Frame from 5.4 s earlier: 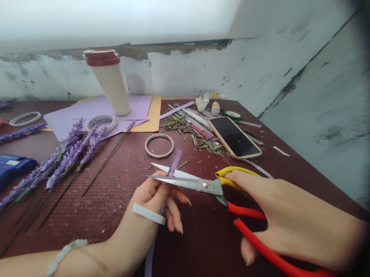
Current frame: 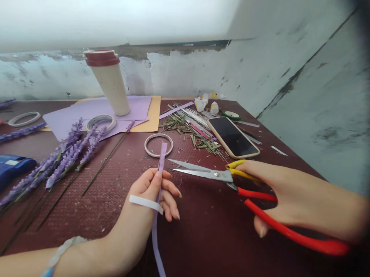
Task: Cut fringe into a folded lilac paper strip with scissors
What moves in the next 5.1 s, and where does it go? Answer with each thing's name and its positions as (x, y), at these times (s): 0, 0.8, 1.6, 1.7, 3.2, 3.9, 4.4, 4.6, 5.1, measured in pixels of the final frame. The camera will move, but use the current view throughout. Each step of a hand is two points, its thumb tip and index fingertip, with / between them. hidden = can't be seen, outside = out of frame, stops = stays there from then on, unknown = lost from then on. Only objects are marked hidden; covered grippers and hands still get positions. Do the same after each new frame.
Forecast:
red and yellow handled scissors: (228, 177) (211, 177) stops
folded lilac paper strip: (160, 174) (177, 185) (196, 203) (197, 201) (194, 199) (192, 205) (195, 200) (196, 202) (196, 204)
left hand: (184, 168)/(171, 180) (200, 184)/(185, 195) (218, 204)/(197, 215) (216, 201)/(199, 214) (201, 200)/(207, 207) (201, 205)/(209, 208) (204, 203)/(208, 209) (205, 203)/(206, 210) (209, 204)/(203, 212)
right hand: (249, 220)/(232, 191) (225, 174)/(217, 169) (201, 187)/(205, 189) (205, 180)/(205, 188) (214, 165)/(214, 174) (209, 175)/(219, 178) (212, 174)/(213, 181) (206, 181)/(210, 181) (207, 182)/(203, 190)

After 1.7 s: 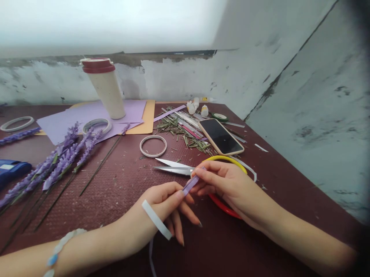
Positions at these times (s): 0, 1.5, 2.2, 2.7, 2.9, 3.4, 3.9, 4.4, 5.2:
folded lilac paper strip: (185, 192) (183, 191) (182, 196) (184, 192) (185, 193) (185, 194) (185, 197) (184, 195) (185, 199)
left hand: (200, 189)/(188, 204) (189, 191)/(196, 199) (189, 195)/(198, 200) (192, 193)/(197, 201) (192, 194)/(196, 202) (196, 194)/(193, 204) (199, 197)/(197, 207) (198, 195)/(195, 203) (197, 196)/(202, 204)
right hand: (189, 171)/(192, 181) (197, 159)/(200, 169) (193, 168)/(204, 172) (195, 166)/(200, 174) (191, 172)/(197, 174) (191, 173)/(191, 182) (191, 178)/(194, 184) (193, 170)/(189, 181) (184, 189)/(193, 187)

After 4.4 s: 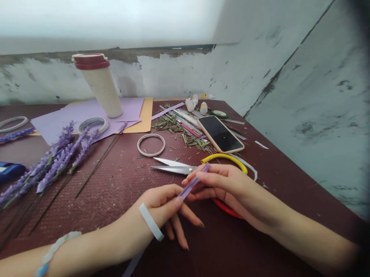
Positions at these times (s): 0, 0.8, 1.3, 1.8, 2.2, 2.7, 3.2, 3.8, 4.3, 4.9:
folded lilac paper strip: (182, 196) (184, 201) (183, 200) (183, 203) (184, 204) (186, 198) (184, 194) stops
left hand: (197, 197)/(194, 204) (196, 198)/(201, 205) (200, 201)/(195, 208) (192, 200)/(199, 208) (196, 202)/(201, 208) (194, 193)/(198, 206) (196, 193)/(197, 205) (199, 193)/(198, 204) (200, 195)/(195, 205) (204, 193)/(195, 202)
right hand: (192, 171)/(188, 182) (182, 191)/(192, 188) (184, 188)/(193, 186) (182, 191)/(194, 186) (182, 189)/(194, 188) (183, 180)/(192, 186) (182, 173)/(190, 185) (177, 181)/(191, 184) (178, 178)/(194, 185) (177, 178)/(192, 183)

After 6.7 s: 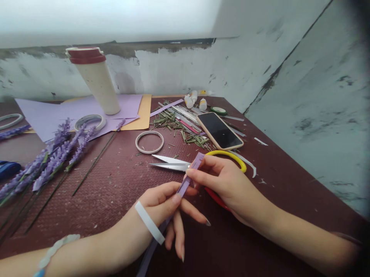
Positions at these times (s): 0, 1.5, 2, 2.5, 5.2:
red and yellow handled scissors: (196, 168) (209, 168) (231, 172) hidden hidden
folded lilac paper strip: (181, 192) (159, 175) (157, 175) (158, 177) (153, 173)
left hand: (198, 188)/(196, 196) (182, 171)/(172, 177) (178, 171)/(171, 176) (176, 175)/(167, 187) (175, 168)/(165, 177)
right hand: (177, 173)/(190, 178) (212, 183)/(214, 173) (236, 182)/(234, 183) unknown

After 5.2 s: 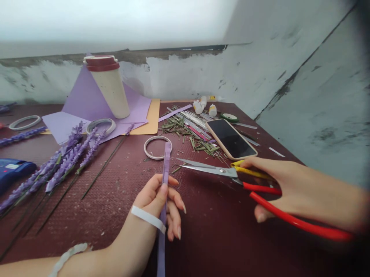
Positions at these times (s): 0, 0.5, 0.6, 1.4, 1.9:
folded lilac paper strip: (165, 183) (174, 189) (176, 191) (190, 202) (184, 197)
left hand: (189, 181)/(176, 187) (183, 187)/(185, 194) (187, 190)/(188, 197) (211, 202)/(200, 206) (205, 197)/(195, 203)

